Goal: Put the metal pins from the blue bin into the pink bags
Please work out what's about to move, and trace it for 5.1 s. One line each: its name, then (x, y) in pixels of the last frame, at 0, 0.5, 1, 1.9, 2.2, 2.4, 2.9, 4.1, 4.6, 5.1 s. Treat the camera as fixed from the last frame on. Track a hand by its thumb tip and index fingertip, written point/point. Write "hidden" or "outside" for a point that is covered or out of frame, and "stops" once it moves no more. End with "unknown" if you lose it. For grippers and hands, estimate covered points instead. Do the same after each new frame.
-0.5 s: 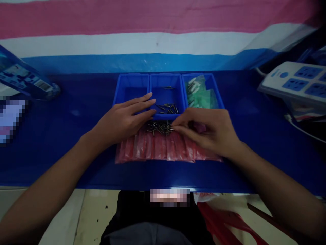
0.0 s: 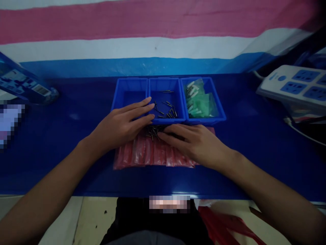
dark metal pin: hidden hidden hidden (169, 131) (167, 111) hidden hidden hidden hidden hidden
right hand: (173, 140)/(161, 136) (183, 123)/(174, 114) (169, 144)/(161, 140) (176, 132)/(168, 131) (178, 131)/(167, 127) (166, 144)/(156, 138) (168, 145)/(157, 142) (172, 140)/(164, 142) (170, 143)/(160, 139) (175, 135)/(170, 133)

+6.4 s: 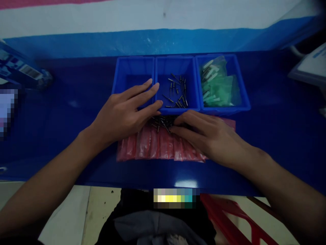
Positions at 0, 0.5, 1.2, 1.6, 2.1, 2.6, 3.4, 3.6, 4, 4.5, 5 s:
dark metal pin: hidden hidden hidden hidden (173, 131) (191, 97) hidden hidden hidden hidden hidden
dark metal pin: hidden hidden hidden hidden hidden hidden (178, 125) (197, 105) hidden hidden hidden
right hand: (179, 131)/(172, 132) (194, 122)/(194, 108) (182, 130)/(179, 126) (189, 123)/(178, 113) (183, 132)/(177, 130) (197, 112)/(202, 104) (185, 130)/(180, 128) (201, 113)/(200, 100) (184, 133)/(169, 128) (191, 128)/(181, 123) (187, 133)/(172, 126)

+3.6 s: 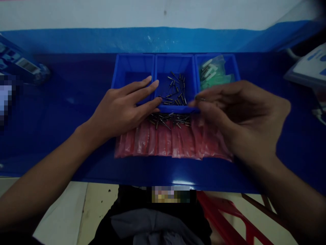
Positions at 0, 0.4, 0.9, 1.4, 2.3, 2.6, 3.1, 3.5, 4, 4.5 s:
right hand: (199, 109)/(198, 96) (182, 131)/(167, 125) (189, 124)/(179, 119) (185, 130)/(170, 123) (193, 126)/(180, 124) (178, 134)/(165, 129) (176, 133)/(164, 124) (202, 110)/(194, 94) (180, 130)/(168, 125) (186, 125)/(175, 124)

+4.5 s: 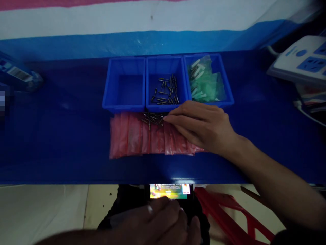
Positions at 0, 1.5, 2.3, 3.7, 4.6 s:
right hand: (174, 123)/(164, 122) (184, 118)/(170, 120) (170, 130)/(159, 126) (179, 117)/(173, 110) (177, 111)/(181, 104)

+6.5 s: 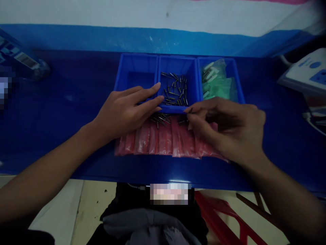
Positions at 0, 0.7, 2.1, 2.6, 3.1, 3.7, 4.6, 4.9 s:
right hand: (189, 117)/(186, 110) (181, 129)/(170, 123) (197, 114)/(189, 102) (179, 127)/(173, 126) (193, 118)/(183, 103) (183, 127)/(172, 121) (181, 129)/(169, 122) (182, 130)/(172, 125)

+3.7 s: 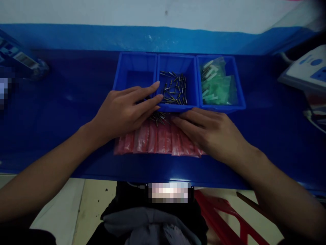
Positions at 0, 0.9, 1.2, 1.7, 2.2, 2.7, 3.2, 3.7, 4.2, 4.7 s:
right hand: (182, 126)/(171, 120) (180, 127)/(168, 121) (181, 128)/(171, 123) (183, 128)/(174, 125) (198, 109)/(192, 95) (177, 131)/(168, 126) (196, 111)/(187, 104) (174, 133)/(164, 127) (172, 128)/(163, 126) (188, 113)/(179, 105)

